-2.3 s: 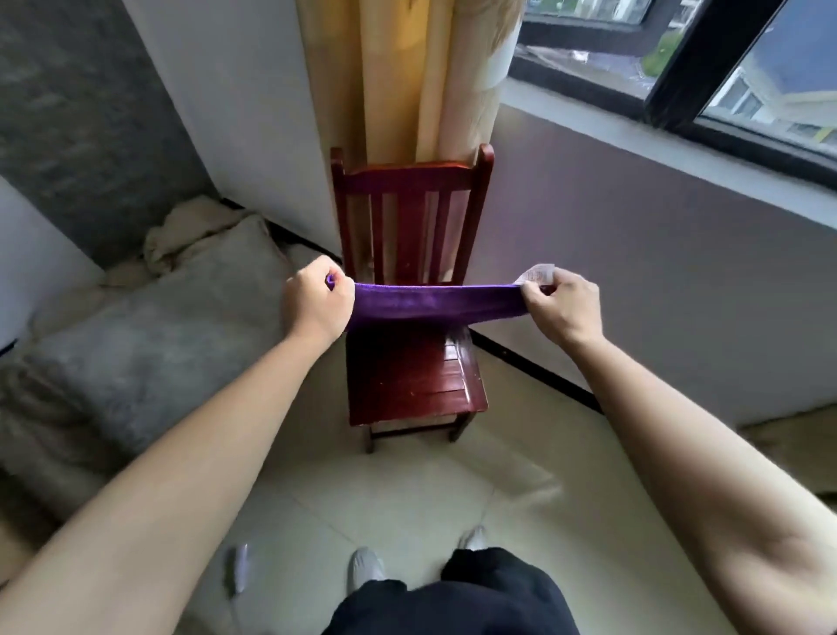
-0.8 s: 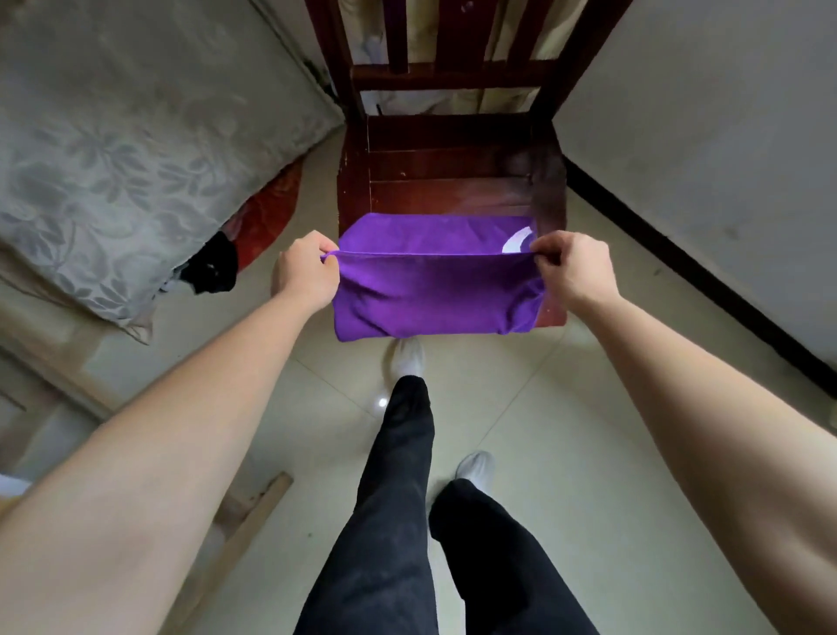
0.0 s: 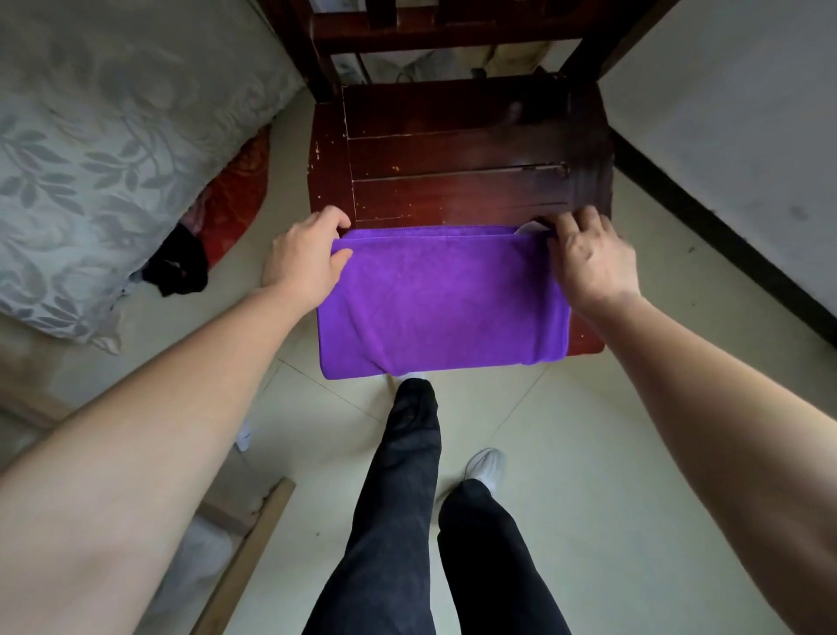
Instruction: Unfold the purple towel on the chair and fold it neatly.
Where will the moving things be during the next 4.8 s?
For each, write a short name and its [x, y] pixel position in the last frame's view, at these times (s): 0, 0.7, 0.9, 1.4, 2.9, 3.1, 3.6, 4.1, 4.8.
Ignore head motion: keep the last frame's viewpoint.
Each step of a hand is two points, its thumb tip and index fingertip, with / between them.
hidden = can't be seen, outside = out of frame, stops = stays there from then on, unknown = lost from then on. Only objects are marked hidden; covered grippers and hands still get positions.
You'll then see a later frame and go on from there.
purple towel: [443, 300] [446, 303] [444, 302] [513, 278] [456, 262] [453, 250] [458, 236] [476, 249] [439, 270]
left hand: [347, 249]/[342, 226] [344, 254]/[343, 239] [346, 249]/[331, 241] [282, 180]/[251, 163] [313, 218]/[310, 213] [312, 201]/[307, 198] [374, 210]/[332, 159] [491, 285]/[472, 207] [298, 219]/[316, 238]
right hand: [556, 239]/[560, 226] [554, 241]/[556, 234] [556, 235]/[559, 225] outside [560, 194]/[564, 190] [557, 182]/[565, 180] [569, 184]/[598, 183] [577, 248]/[594, 274] [473, 253]/[496, 211]

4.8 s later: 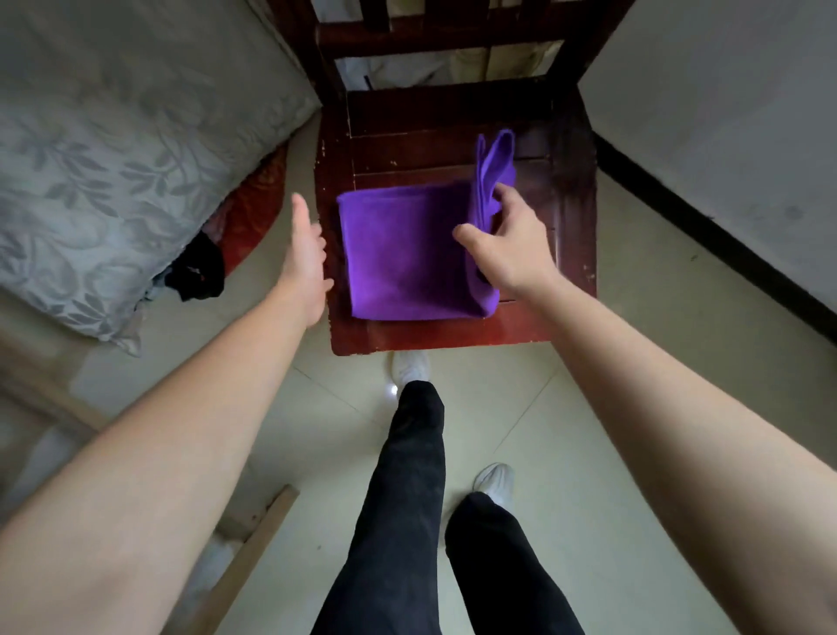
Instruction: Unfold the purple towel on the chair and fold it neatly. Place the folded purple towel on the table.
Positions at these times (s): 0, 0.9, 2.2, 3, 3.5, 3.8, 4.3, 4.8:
purple towel: [429, 246] [412, 250] hidden hidden hidden hidden outside outside
left hand: [302, 198]/[320, 225] [320, 201]/[352, 240] unknown
right hand: [459, 226]/[483, 192] [459, 238]/[457, 234] unknown

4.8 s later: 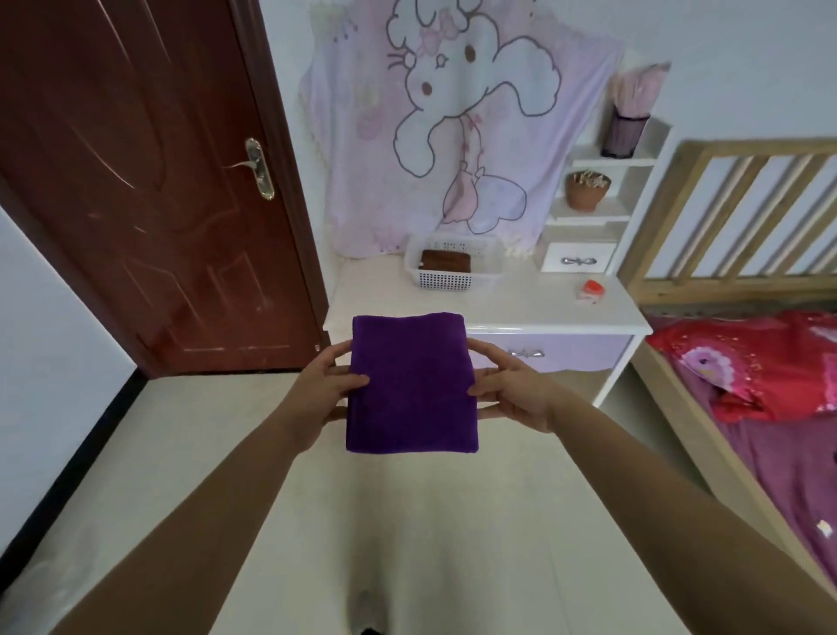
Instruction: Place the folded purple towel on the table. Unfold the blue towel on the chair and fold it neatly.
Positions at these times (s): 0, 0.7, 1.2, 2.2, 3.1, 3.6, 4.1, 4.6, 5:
purple towel: [411, 384] [442, 239] [447, 253] [445, 258] hidden hidden hidden hidden hidden
left hand: [371, 379]/[367, 340] [419, 231]/[421, 220] [428, 247]/[427, 243] [433, 268]/[434, 249] [197, 165]/[152, 144] [13, 447]/outside unknown
right hand: [474, 396]/[457, 346] [472, 245]/[468, 227] [472, 255]/[468, 247] [462, 272]/[457, 246] [265, 164]/[248, 146] [89, 357]/outside unknown

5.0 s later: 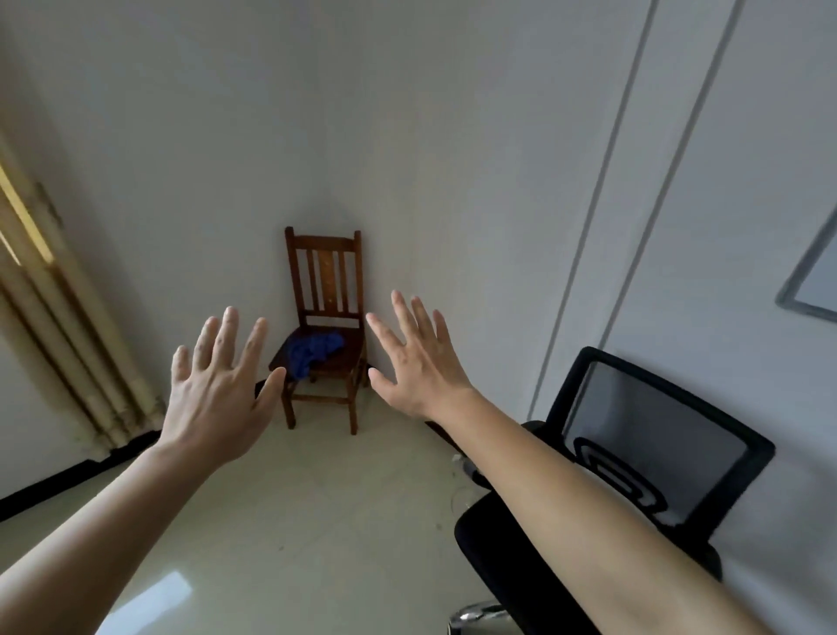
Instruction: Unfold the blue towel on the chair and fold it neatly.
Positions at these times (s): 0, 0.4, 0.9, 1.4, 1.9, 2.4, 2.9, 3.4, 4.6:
blue towel: [313, 351] [313, 351] [313, 351] [313, 351] [313, 351] [313, 351] [315, 346] [322, 349] [300, 236]
left hand: [277, 370]/[255, 322] [249, 264]/[238, 235] [283, 252]/[276, 234] [270, 243]/[263, 231] [291, 287]/[290, 287] [297, 345]/[298, 341] [288, 347]/[286, 345] [312, 345]/[321, 341] [282, 223]/[278, 222]
right hand: [372, 368]/[373, 310] [308, 273]/[311, 238] [324, 258]/[328, 235] [310, 249]/[315, 234] [319, 300]/[326, 293] [326, 347]/[331, 349] [339, 340]/[338, 339] [324, 341]/[327, 347] [320, 224]/[330, 226]

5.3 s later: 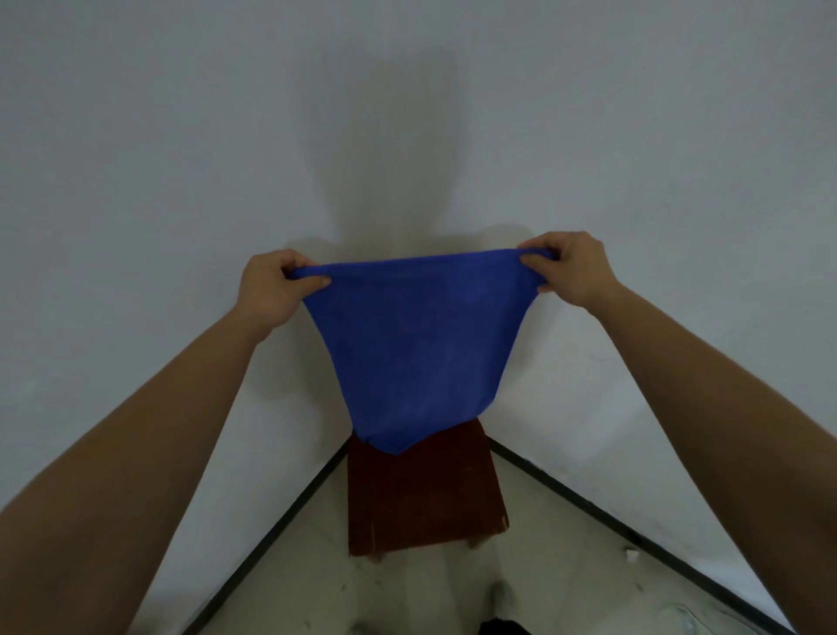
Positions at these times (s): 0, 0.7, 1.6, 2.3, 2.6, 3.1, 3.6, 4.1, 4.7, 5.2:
blue towel: [418, 340] [415, 328] [450, 544] [417, 478] [416, 475] [415, 478] [414, 479] [415, 479] [415, 472] [422, 411]
left hand: [325, 279]/[318, 275] [317, 254]/[322, 247] [371, 586]/[370, 600] [347, 475]/[349, 469] [348, 444]/[351, 440] [361, 439]/[355, 432] [362, 441]/[355, 433] [358, 441]/[354, 436] [350, 435]/[349, 430] [337, 399]/[341, 391]
right hand: [527, 256]/[520, 250] [548, 253]/[537, 241] [558, 550]/[564, 566] [482, 460]/[477, 454] [474, 433]/[469, 429] [451, 431]/[460, 425] [451, 433]/[460, 423] [451, 432]/[454, 427] [463, 423]/[462, 408] [492, 379]/[492, 372]

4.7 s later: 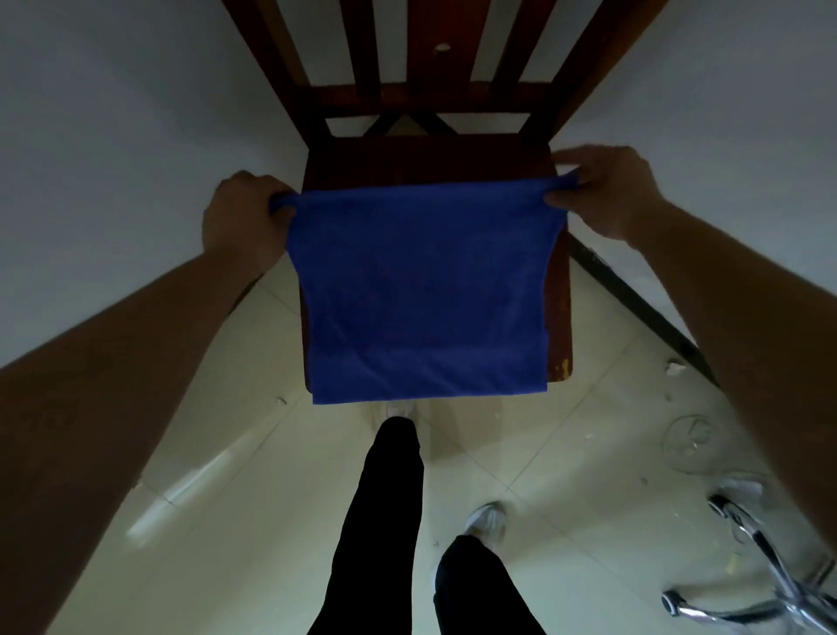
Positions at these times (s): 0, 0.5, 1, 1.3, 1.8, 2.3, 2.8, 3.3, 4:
blue towel: [426, 288] [489, 168] [448, 293] [437, 335] [433, 284] [425, 263] [434, 267] [436, 272] [379, 274]
left hand: [287, 200]/[288, 188] [108, 69]/[140, 36] [324, 405]/[334, 385] [336, 457]/[345, 440] [310, 267]/[314, 255] [305, 219]/[282, 218] [432, 330]/[424, 230] [409, 255]/[368, 224] [257, 239]/[304, 261]
right hand: [547, 198]/[550, 162] outside [595, 365]/[586, 351] [560, 430]/[557, 418] [551, 252]/[549, 250] [537, 209]/[543, 209] [519, 277]/[535, 283] [500, 260]/[510, 237] [365, 313]/[352, 299]

